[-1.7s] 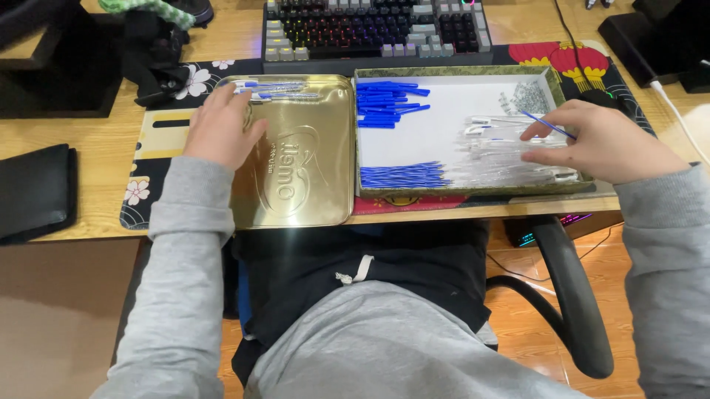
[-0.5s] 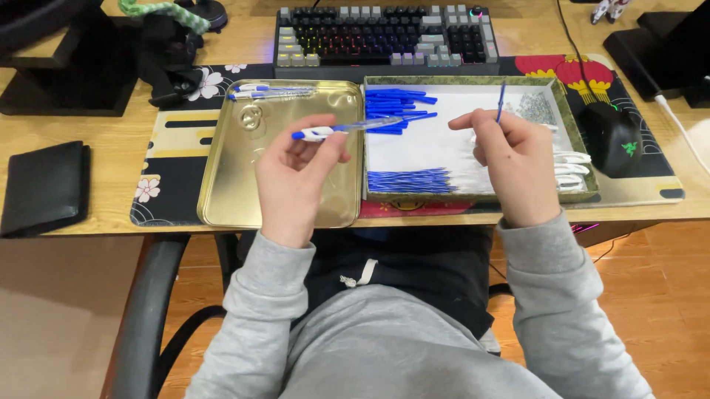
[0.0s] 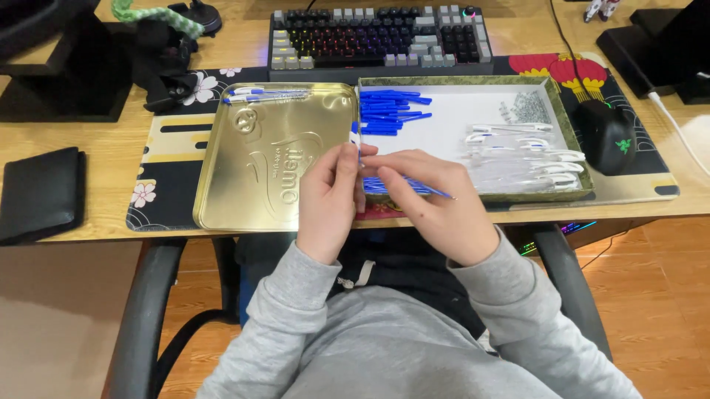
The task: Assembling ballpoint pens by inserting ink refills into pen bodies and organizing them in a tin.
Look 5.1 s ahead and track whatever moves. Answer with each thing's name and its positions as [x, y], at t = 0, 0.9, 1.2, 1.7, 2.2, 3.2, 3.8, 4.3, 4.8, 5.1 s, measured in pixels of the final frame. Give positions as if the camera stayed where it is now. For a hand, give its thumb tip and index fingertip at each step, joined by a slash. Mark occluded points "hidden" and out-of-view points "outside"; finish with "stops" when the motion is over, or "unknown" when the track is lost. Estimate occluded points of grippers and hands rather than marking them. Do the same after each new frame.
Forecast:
blue ink refill: [423, 186] [434, 144] [447, 136] [435, 146] [504, 106] [397, 74] [391, 173] [456, 105] [583, 61] [458, 108]
clear pen with white clip: [359, 139] [377, 166] [387, 183] [394, 174] [397, 219] [394, 222] [374, 173] [418, 118] [556, 47] [450, 120]
blue pen plunger: hidden hidden hidden hidden [445, 111] [382, 91] hidden hidden hidden hidden
left hand: [351, 145]/[370, 150] [383, 163]/[375, 138] [400, 174]/[388, 152] [405, 186]/[394, 174] [416, 199]/[420, 189] [411, 208]/[421, 200] [349, 154]/[344, 131] [376, 169]/[383, 160] [383, 174]/[391, 169] [384, 171]/[391, 168]
right hand: [386, 166]/[365, 165] [409, 143]/[387, 149] [433, 127]/[412, 156] [401, 157]/[394, 158] [466, 111]/[455, 108] [388, 93]/[388, 89] [390, 174]/[375, 170] [417, 114]/[409, 107] [585, 10]/[573, 30] [426, 104]/[416, 114]

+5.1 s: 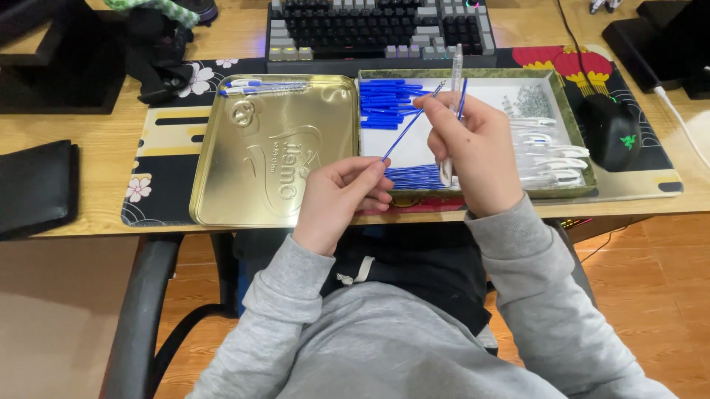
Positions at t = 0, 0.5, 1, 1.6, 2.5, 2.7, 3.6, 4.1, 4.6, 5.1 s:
blue ink refill: [461, 102] [543, 71] [530, 89] [510, 111] [415, 112] [415, 112] [520, 138] [491, 114] [385, 139] [383, 128]
clear pen with white clip: [453, 114] [540, 79] [535, 87] [462, 114] hidden hidden [522, 154] hidden hidden hidden
blue ink refill: [412, 123] [397, 185] [400, 184] hidden hidden hidden hidden hidden hidden hidden
left hand: [384, 166]/[391, 164] [383, 188]/[385, 189] [376, 182]/[382, 184] [377, 181]/[381, 184] [374, 182]/[379, 191] [374, 183]/[379, 191] [375, 184]/[381, 185] [379, 186]/[381, 189] [372, 182]/[375, 188] [274, 148]/[279, 146]
right hand: [428, 98]/[418, 108] [521, 76]/[520, 95] [527, 101]/[538, 118] [496, 118]/[498, 119] [426, 119]/[426, 112] [426, 116]/[429, 110] [506, 158]/[507, 150] [471, 128]/[469, 120] [386, 148]/[391, 143] [391, 137]/[392, 133]

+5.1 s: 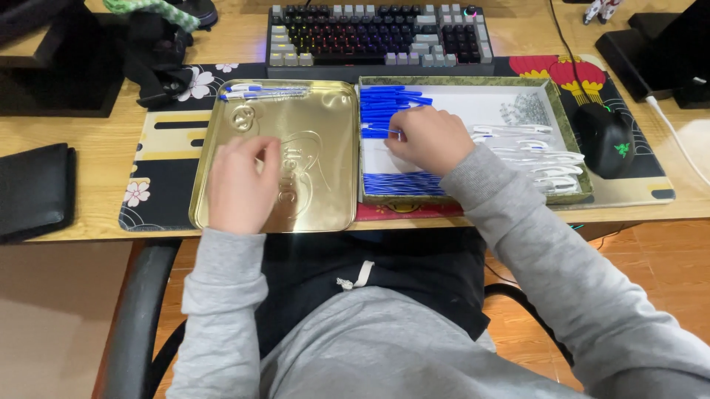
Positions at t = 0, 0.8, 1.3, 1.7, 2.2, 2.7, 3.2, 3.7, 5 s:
blue ink refill: [385, 132] [438, 146] [446, 148] [445, 130] [443, 165] [443, 161] [447, 189] [448, 157] [555, 129]
clear pen with white clip: [265, 94] [265, 94] [265, 94] [263, 111] [295, 146] [366, 164] [372, 153] [392, 176] [411, 225]
left hand: [278, 150]/[282, 148] [296, 141]/[274, 116] [271, 118]/[253, 100] [252, 121]/[243, 113] [300, 132]/[300, 123] [363, 155]/[369, 140] [365, 150]/[361, 144] [392, 169]/[375, 146] [426, 208]/[432, 198]
right hand: [393, 141]/[394, 137] [427, 149]/[419, 150] [439, 153]/[429, 157] [436, 144]/[423, 155] [421, 157]/[394, 170] [437, 152]/[401, 155] [412, 171]/[389, 162] [428, 147]/[393, 158] [488, 119]/[470, 121]

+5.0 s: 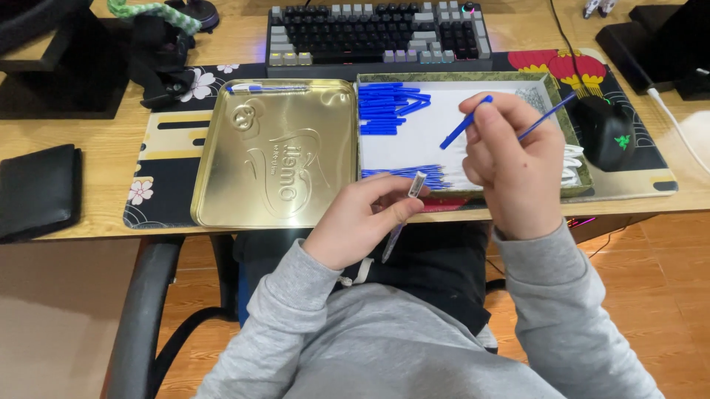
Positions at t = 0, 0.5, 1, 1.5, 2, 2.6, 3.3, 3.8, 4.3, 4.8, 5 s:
blue ink refill: [544, 119] [403, 78] [384, 89] [405, 160] [495, 108] [611, 0] [552, 39] [537, 82] [541, 113] [531, 146] [532, 144]
clear pen with white clip: [403, 216] [399, 219] [390, 213] [361, 172] [413, 116] [527, 7] [544, 40] [537, 81] [528, 122] hidden hidden
blue pen plunger: [466, 122] [399, 97] [383, 100] hidden hidden hidden hidden hidden hidden hidden hidden
blue ink refill: hidden hidden hidden hidden hidden [408, 116] [402, 172] [402, 177] hidden hidden hidden
left hand: [420, 201]/[426, 191] [420, 202]/[423, 189] [405, 192]/[410, 174] [345, 141]/[352, 126] [356, 148]/[359, 144] [375, 162]/[378, 160] [369, 173]/[374, 167] [364, 182]/[370, 181] stops
right hand: [478, 110]/[461, 113] [400, 100]/[396, 94] [389, 108]/[388, 104] [381, 167]/[373, 180] [417, 121]/[406, 108] outside/[544, 9] [507, 49]/[522, 72] [526, 101]/[541, 112] [522, 126]/[515, 120] [511, 172]/[501, 158] [514, 168]/[505, 156]

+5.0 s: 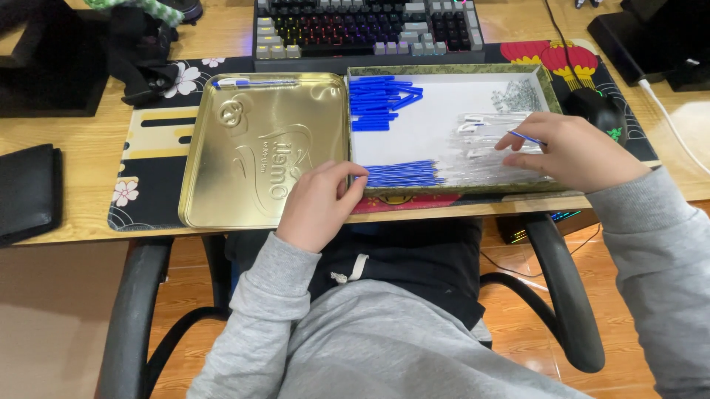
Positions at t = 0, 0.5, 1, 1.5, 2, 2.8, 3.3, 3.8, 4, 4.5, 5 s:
blue ink refill: [527, 137] [532, 130] [540, 116] [589, 92] [585, 89] [593, 107] stops
clear pen with white clip: [256, 83] [256, 83] [256, 83] [257, 85] [261, 96] [258, 99] [302, 106] [296, 139] [284, 152] [270, 158] [300, 195]
left hand: [362, 180]/[368, 177] [348, 172]/[352, 169] [237, 132]/[220, 118] [253, 105]/[239, 77] [249, 105]/[237, 98] [234, 120]/[241, 116] [271, 130]/[264, 105] [264, 118]/[274, 106] [267, 119]/[276, 111] [277, 119]/[270, 128] [337, 166]/[344, 174]
right hand: [508, 162]/[499, 150] [513, 154]/[508, 147] [514, 127]/[518, 133] [555, 95]/[544, 97] [590, 89]/[591, 72] [578, 118]/[601, 89] [579, 117]/[601, 90] [581, 117]/[607, 91] [576, 118]/[603, 92] [573, 119]/[599, 97] [572, 120]/[597, 98]

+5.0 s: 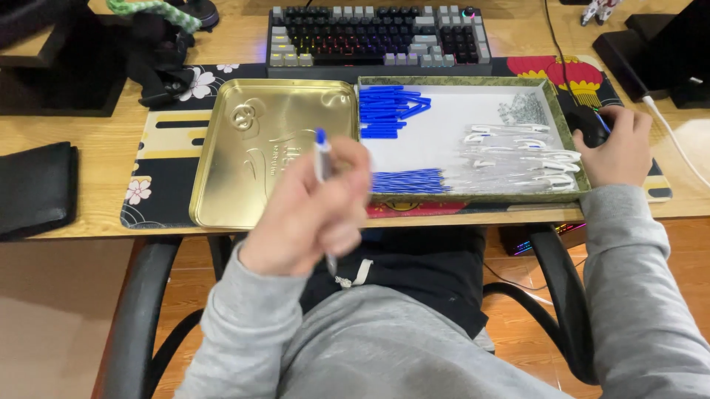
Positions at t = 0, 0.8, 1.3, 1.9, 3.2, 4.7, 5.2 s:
blue ink refill: [603, 123] [610, 122] [607, 124] [603, 124] hidden [466, 146] [455, 155]
clear pen with white clip: [326, 199] [416, 362] [426, 344] [411, 244] [368, 164] [392, 174] [394, 185]
black computer mouse: [589, 129] [591, 130] [586, 133] [582, 133] [597, 149] stops
left hand: [356, 173]/[362, 181] outside outside/[570, 373] [453, 235]/[499, 249] [360, 138]/[389, 123] [404, 175]/[397, 152] [410, 184]/[398, 171]

